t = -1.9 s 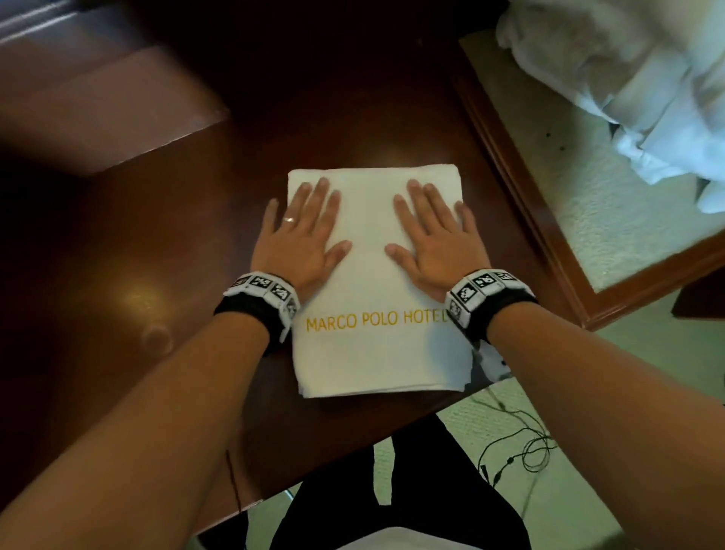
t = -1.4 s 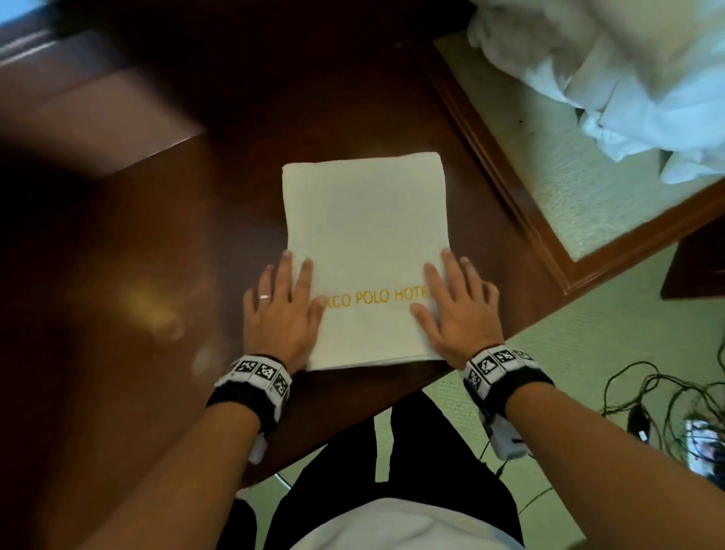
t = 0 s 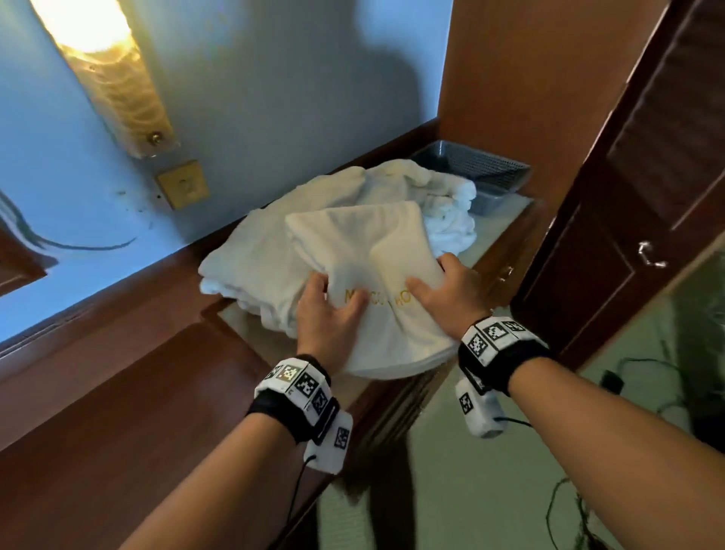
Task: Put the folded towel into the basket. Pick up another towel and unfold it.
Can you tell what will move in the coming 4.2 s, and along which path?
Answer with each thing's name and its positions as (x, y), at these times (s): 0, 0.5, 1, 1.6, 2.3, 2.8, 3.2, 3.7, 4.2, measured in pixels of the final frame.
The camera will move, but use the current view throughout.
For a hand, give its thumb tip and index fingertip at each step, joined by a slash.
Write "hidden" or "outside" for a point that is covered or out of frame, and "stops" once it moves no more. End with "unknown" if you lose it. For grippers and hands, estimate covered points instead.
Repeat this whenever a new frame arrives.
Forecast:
white hotel towel with gold lettering: (376, 286) (551, 228) (545, 172) (497, 148) (463, 170) stops
left hand: (364, 289)/(346, 286) (533, 224)/(520, 218) (533, 171)/(517, 177) (490, 150)/(482, 157) (465, 178)/(462, 186) (466, 157)/(467, 162) (438, 148)/(437, 156) (368, 185)/(351, 180) (357, 180)/(346, 174)
right hand: (406, 279)/(431, 279) (581, 224)/(603, 233) (571, 166)/(587, 170) (509, 142)/(520, 142) (479, 165)/(482, 164) (491, 162)/(491, 163) (459, 155)/(463, 161) (405, 176)/(400, 177) (363, 163)/(362, 167)

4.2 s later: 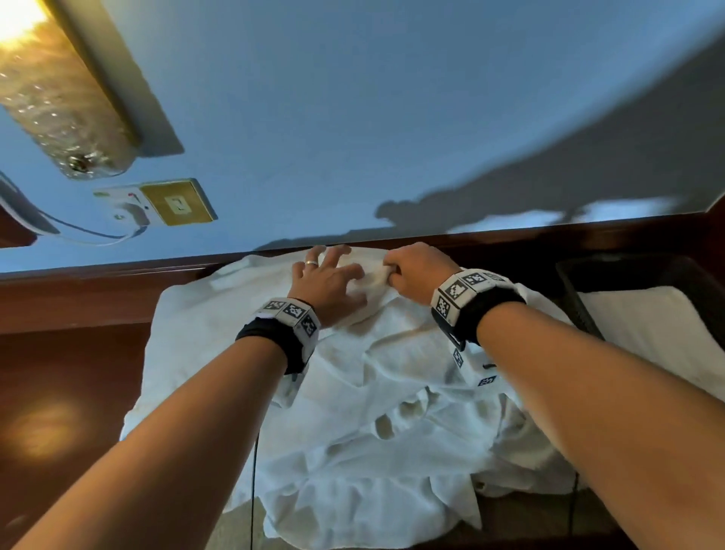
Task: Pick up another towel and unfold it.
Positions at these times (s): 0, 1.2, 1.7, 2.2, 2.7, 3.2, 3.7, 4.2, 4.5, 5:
white hotel towel with gold lettering: (328, 352) outside outside outside outside outside outside hidden outside hidden
left hand: (364, 298)/(365, 276) outside outside outside outside outside outside unknown
right hand: (392, 276)/(390, 280) outside outside outside outside (7, 364)/outside outside outside outside unknown

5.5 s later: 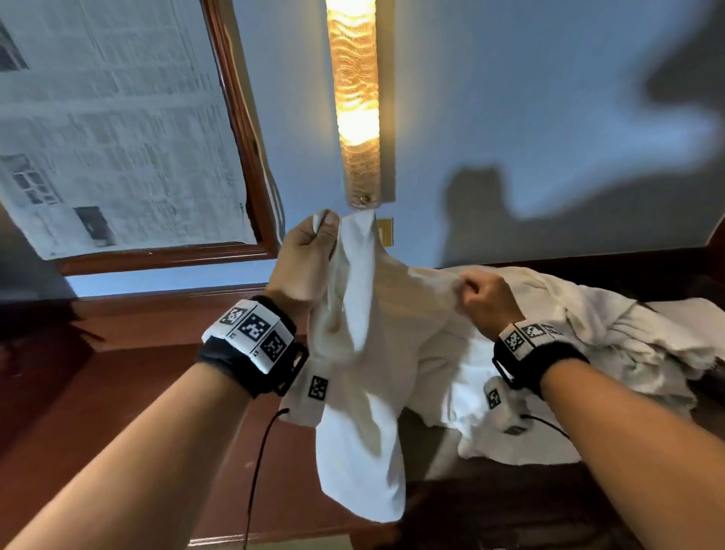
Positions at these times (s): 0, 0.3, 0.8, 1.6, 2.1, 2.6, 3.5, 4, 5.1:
white hotel towel with gold lettering: (379, 357) (347, 369) outside outside (68, 548) (124, 486) outside outside outside
left hand: (331, 216)/(327, 245) (292, 211)/(298, 244) (68, 265)/(81, 320) outside (11, 326)/outside (18, 272)/(33, 299) outside outside outside
right hand: (455, 284)/(455, 298) (345, 208)/(343, 218) (271, 414)/(290, 428) (60, 484)/(103, 486) (159, 355)/(141, 364) (207, 392)/(242, 406) outside unknown

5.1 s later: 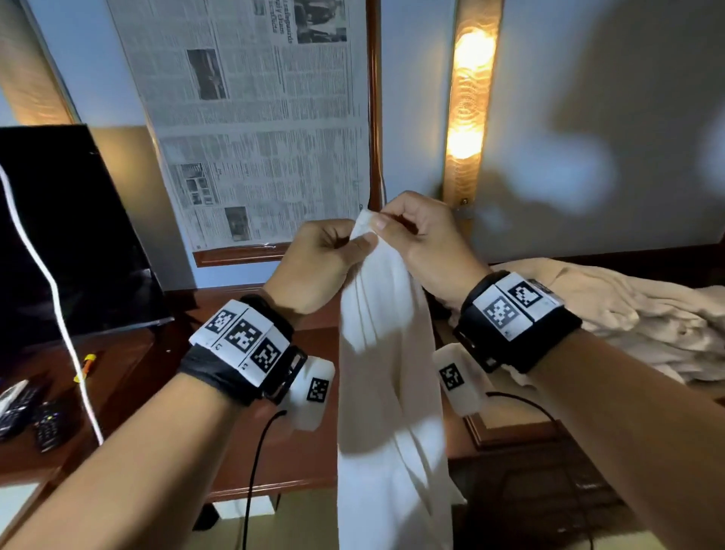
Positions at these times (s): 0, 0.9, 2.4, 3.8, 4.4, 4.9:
white hotel towel with gold lettering: (392, 414) (363, 412) (332, 433) (470, 408) (432, 423) (374, 393)
left hand: (370, 233)/(355, 264) (254, 251)/(250, 253) (276, 257)/(274, 265) (406, 350)/(400, 378) (384, 359)/(383, 370) (273, 438)/(271, 455)
right hand: (373, 218)/(381, 231) (530, 452)/(535, 457) (525, 545)/outside (463, 263)/(456, 264) (411, 308)/(432, 322) (378, 254)/(378, 256)

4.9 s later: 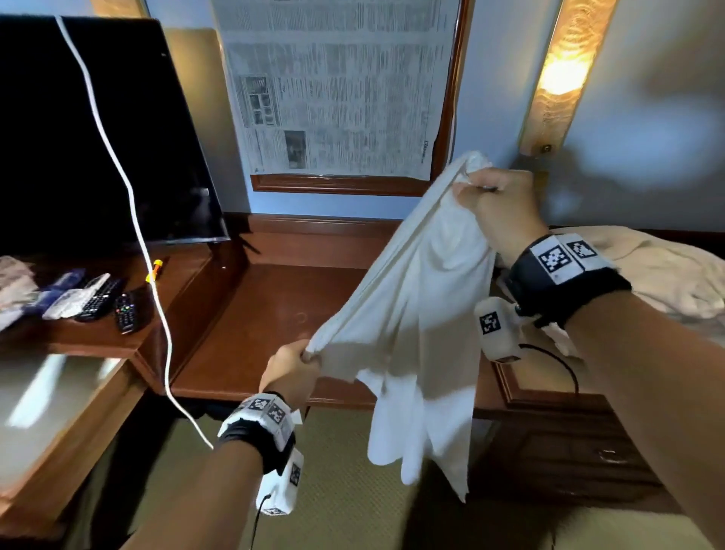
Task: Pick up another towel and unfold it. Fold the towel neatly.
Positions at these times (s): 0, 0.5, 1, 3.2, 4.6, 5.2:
white hotel towel with gold lettering: (425, 329) (407, 362) (422, 396) (367, 304) (368, 336) (371, 325)
left hand: (320, 354)/(317, 368) (275, 346)/(283, 350) (300, 375)/(284, 382) (262, 225)/(262, 221) (334, 328)/(324, 312) (341, 337)/(331, 319)
right hand: (453, 186)/(454, 187) (482, 245)/(497, 263) (502, 293)/(508, 292) (471, 239)/(479, 239) (411, 329)/(425, 318) (410, 335)/(425, 326)

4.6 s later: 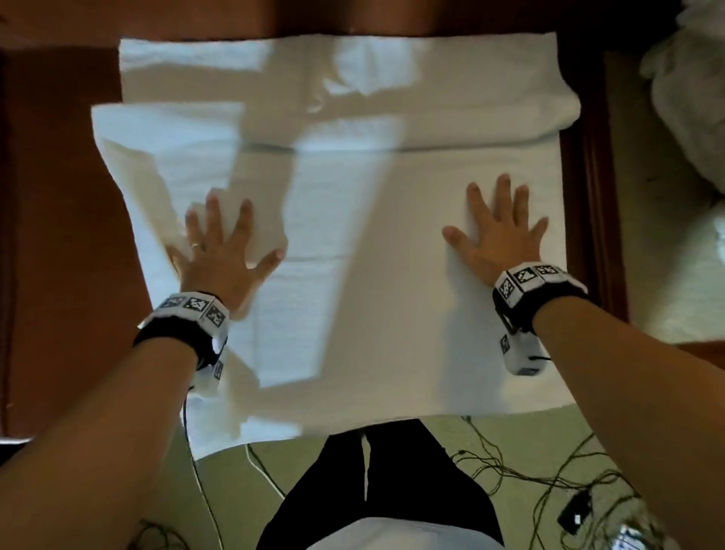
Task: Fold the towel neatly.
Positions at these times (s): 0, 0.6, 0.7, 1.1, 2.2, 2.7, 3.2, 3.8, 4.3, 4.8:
white hotel towel with gold lettering: (357, 244) (358, 223) (360, 224) (352, 240) (334, 271) (341, 346) (340, 341) (347, 208) (329, 249) (329, 249)
left hand: (284, 256)/(252, 207) (303, 275)/(273, 226) (315, 310)/(289, 260) (287, 341)/(271, 288) (259, 430)/(269, 365) (193, 449)/(199, 458) (130, 349)/(132, 378) (138, 212)/(150, 211) (239, 338)/(216, 297) (311, 350)/(281, 298)
right hand: (446, 232)/(471, 191) (447, 256)/(474, 217) (439, 302)/(462, 257) (409, 317)/(428, 268) (483, 394)/(456, 347) (523, 414)/(507, 400) (562, 330)/(538, 321) (530, 197)/(513, 192) (454, 304)/(464, 260) (389, 339)/(387, 290)

